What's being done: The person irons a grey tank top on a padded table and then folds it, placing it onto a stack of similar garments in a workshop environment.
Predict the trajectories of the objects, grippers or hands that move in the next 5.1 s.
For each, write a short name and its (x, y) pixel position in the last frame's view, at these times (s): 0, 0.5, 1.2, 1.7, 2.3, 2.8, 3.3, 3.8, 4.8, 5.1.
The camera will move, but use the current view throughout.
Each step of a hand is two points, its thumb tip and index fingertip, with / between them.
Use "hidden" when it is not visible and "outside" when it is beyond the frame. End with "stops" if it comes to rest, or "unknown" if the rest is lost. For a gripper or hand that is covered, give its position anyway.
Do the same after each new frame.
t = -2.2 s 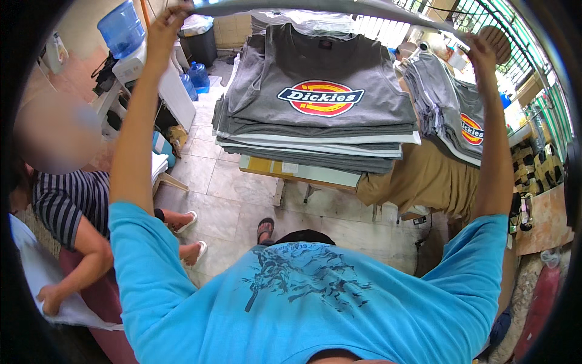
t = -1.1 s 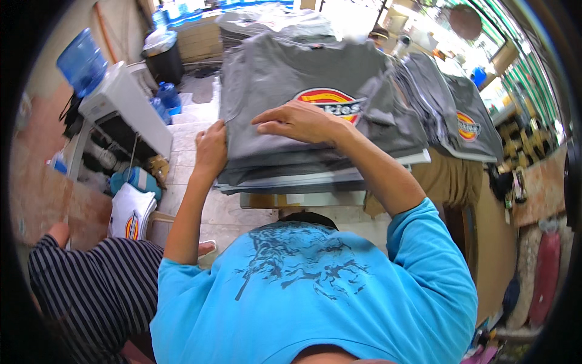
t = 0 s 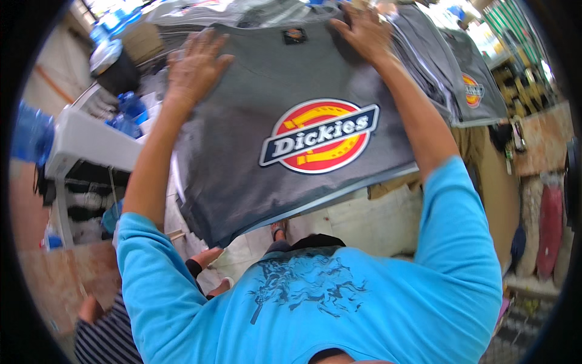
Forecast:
grey Dickies tank top: hidden hidden hidden hidden hidden hidden hidden outside (392, 359) outside
left hand: (226, 58)/(222, 36) (214, 59)/(204, 34) (231, 163)/(231, 134) (456, 350)/(464, 333) outside outside outside (378, 337)/(376, 335) (384, 360)/(382, 355) outside
right hand: (341, 25)/outside (333, 35)/(344, 12) (372, 96)/(376, 68) (380, 235)/(382, 227) (314, 340)/(313, 339) outside/(295, 362) outside outside outside outside

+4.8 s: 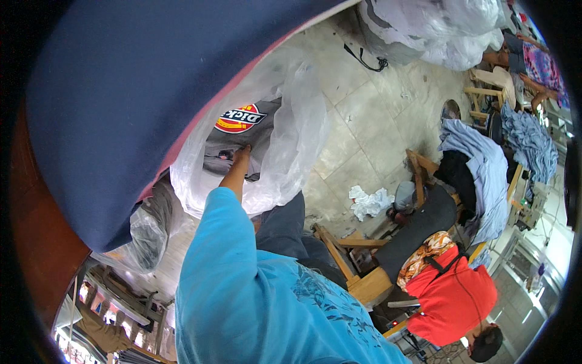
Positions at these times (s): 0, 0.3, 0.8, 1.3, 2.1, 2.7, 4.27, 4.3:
grey Dickies tank top: (240, 135) (262, 161) hidden outside outside hidden outside outside
left hand: (250, 144)/(244, 149) (355, 191)/(329, 203) unknown
right hand: (357, 293)/(357, 290) (384, 266)/(383, 258) unknown

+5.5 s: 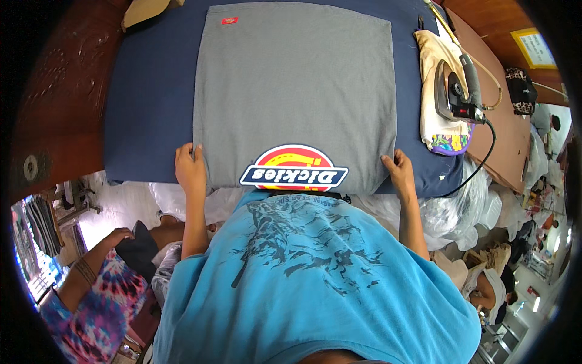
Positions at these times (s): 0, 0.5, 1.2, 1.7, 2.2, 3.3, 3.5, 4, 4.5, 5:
steam iron with hose: (457, 93) (457, 93) (457, 93) (457, 93) (457, 93) (357, 63) (271, 52) (243, 17) (224, 44) (270, 29)
left hand: (198, 147)/(190, 145) (182, 145)/(185, 145) (197, 124)/(183, 109) (242, 73)/(232, 54) (213, 24)/(207, 22) (220, 25)/(217, 25) (218, 22)/(213, 22) (165, 20)/(182, 20) (247, 107)/(259, 111) (228, 24)/(221, 17)
right hand: (385, 155)/(386, 158) (393, 157)/(399, 146) (373, 126)/(393, 110) (323, 82)/(334, 61) (362, 48)/(372, 31) (357, 49)/(364, 28) (251, 43)/(277, 34) (213, 7)/outside (202, 38)/(221, 25) (245, 12)/(262, 1)

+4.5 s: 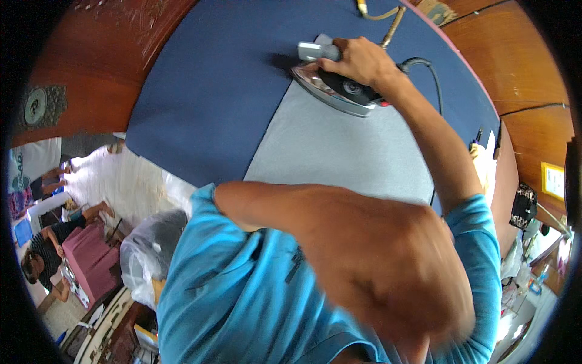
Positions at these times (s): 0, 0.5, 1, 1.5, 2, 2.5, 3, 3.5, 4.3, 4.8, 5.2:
steam iron with hose: (336, 82) (386, 94) (424, 136) (448, 128) (460, 155) (388, 86) (346, 83) (310, 130) (415, 116) (427, 149) (459, 144)
left hand: (440, 300)/(428, 282) (343, 55)/(336, 39) (349, 66)/(340, 43) (343, 61)/(335, 39) (341, 62)/(332, 39) (327, 44)/(327, 31) (234, 149)/(226, 133) (228, 194)/(226, 192) (352, 63)/(347, 43) (344, 64)/(339, 43) unknown
right hand: (319, 60)/(338, 54) (372, 61)/(386, 56) (418, 119)/(431, 115) (442, 105)/(449, 101) (460, 140)/(467, 131) (364, 61)/(379, 57) (325, 74)/(336, 52) (283, 131)/(298, 102) (404, 79)/(414, 82) (430, 126)/(440, 132) (458, 122)/(464, 116)

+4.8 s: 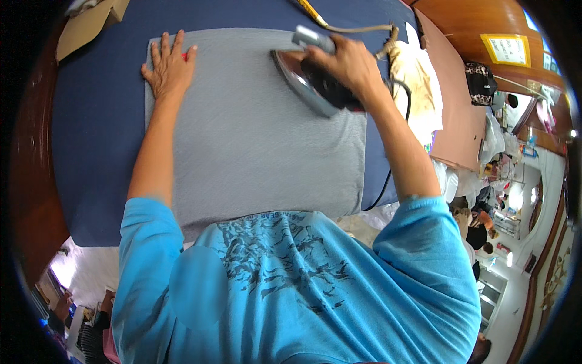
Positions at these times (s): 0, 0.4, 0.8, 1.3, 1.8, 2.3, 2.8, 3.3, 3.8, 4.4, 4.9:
grey Dickies tank top: (268, 141) (268, 141) (268, 141) (268, 141) (268, 141) (268, 141) (289, 159) (266, 199) outside (257, 226) (259, 121)
steam iron with hose: (316, 77) (354, 49) (305, 50) (336, 153) (341, 171) (399, 162) (422, 125) (427, 125) stops
right hand: (309, 50)/(330, 48) (349, 28)/(356, 18) (284, 31)/(298, 22) (350, 142)/(364, 137) (362, 159)/(374, 154) (420, 152)/(429, 145) (411, 95)/(431, 73) (347, 225)/(340, 209) (533, 193)/(527, 167) (431, 227)/(439, 220) (359, 167)/(364, 158)

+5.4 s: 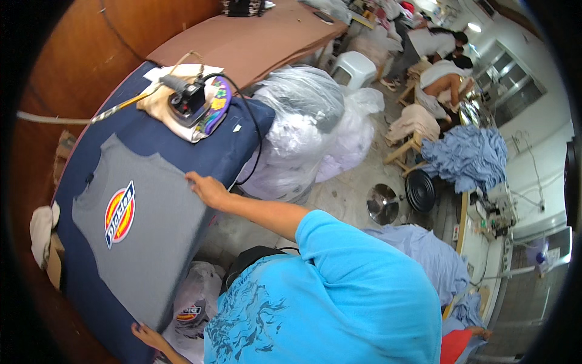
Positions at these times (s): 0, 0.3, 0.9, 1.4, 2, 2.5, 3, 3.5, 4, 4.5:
steam iron with hose: (185, 100) (185, 100) (185, 100) (185, 100) (185, 100) (185, 100) (185, 100) (196, 97) (183, 127) (179, 172)
left hand: (138, 324)/(132, 323) (136, 306)/(124, 302) (87, 221)/(81, 216) (81, 206)/(80, 214) (88, 219)/(80, 213) (118, 243)/(105, 234) (129, 287)/(114, 277) (77, 274)/(123, 235) (107, 294)/(119, 283) (140, 164)/(139, 152)
right hand: (194, 189)/(189, 177) (188, 198)/(183, 182) (123, 151)/(124, 143) (111, 144)/(123, 137) (121, 152)/(115, 142) (154, 190)/(141, 176) (178, 198)/(165, 182) (178, 84)/(186, 72) (159, 119)/(166, 96) (155, 158)/(170, 146)

